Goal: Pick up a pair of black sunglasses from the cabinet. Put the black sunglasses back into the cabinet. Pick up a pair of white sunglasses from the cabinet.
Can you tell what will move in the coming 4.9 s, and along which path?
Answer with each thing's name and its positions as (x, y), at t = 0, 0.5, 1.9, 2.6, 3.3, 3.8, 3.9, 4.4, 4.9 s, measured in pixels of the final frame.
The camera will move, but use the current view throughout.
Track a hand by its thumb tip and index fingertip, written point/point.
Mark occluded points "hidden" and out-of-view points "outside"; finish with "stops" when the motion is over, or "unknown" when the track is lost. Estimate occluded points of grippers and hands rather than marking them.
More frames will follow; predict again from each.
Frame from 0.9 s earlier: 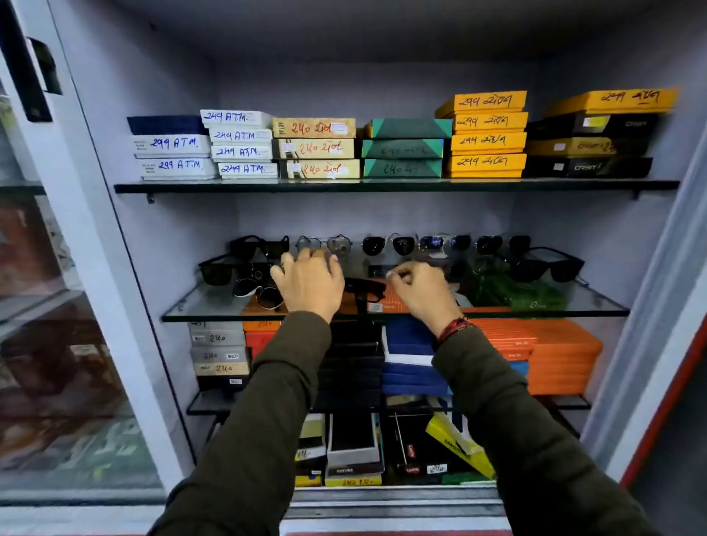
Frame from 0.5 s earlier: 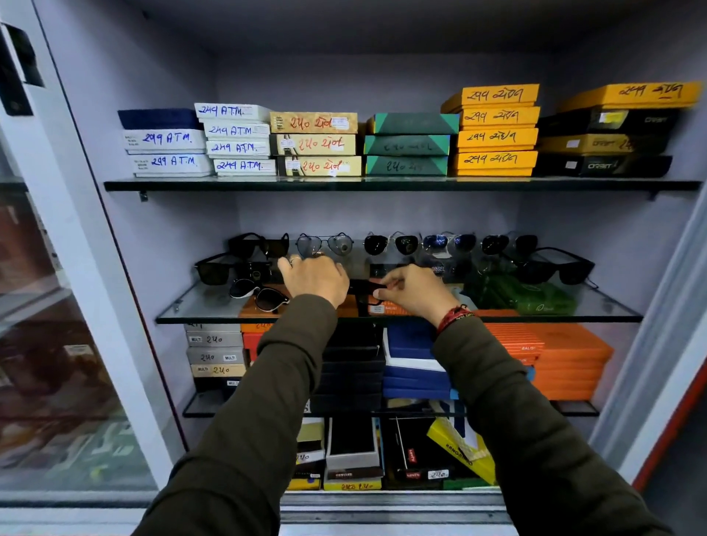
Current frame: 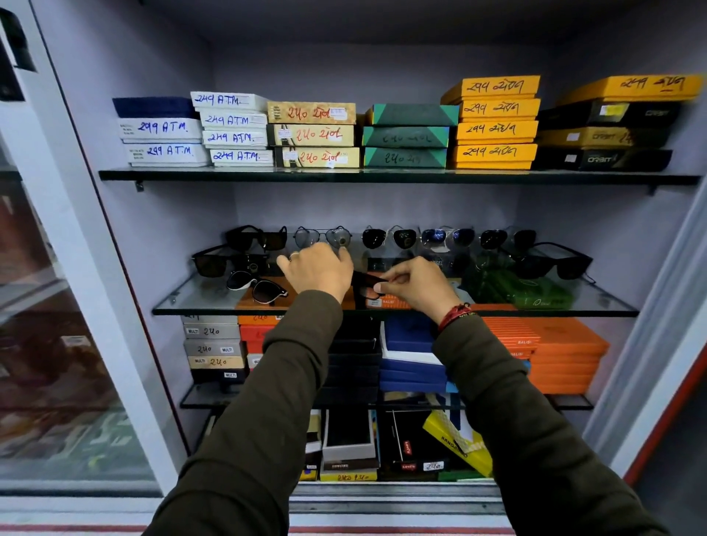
black sunglasses: (361, 283) (366, 270) (465, 254) (474, 258) (411, 254) (411, 254) (411, 254) hidden hidden
black sunglasses: hidden hidden (310, 285) (310, 285) (309, 286) (317, 276) (325, 272) (361, 261) (388, 264)
left hand: (339, 246)/(328, 267) (340, 236)/(330, 244) (426, 256)/(421, 248) (430, 254)/(419, 235) (280, 270)/(291, 252) (293, 266)/(307, 243) (299, 261)/(307, 235) (320, 247)/(321, 246) (355, 257)/(355, 254)
right hand: (375, 287)/(380, 280) (390, 281)/(391, 269) (494, 257)/(495, 252) (497, 249)/(500, 249) (318, 281)/(326, 281) (333, 285)/(336, 282) (344, 273)/(350, 270) (396, 256)/(400, 255) (423, 265)/(420, 255)

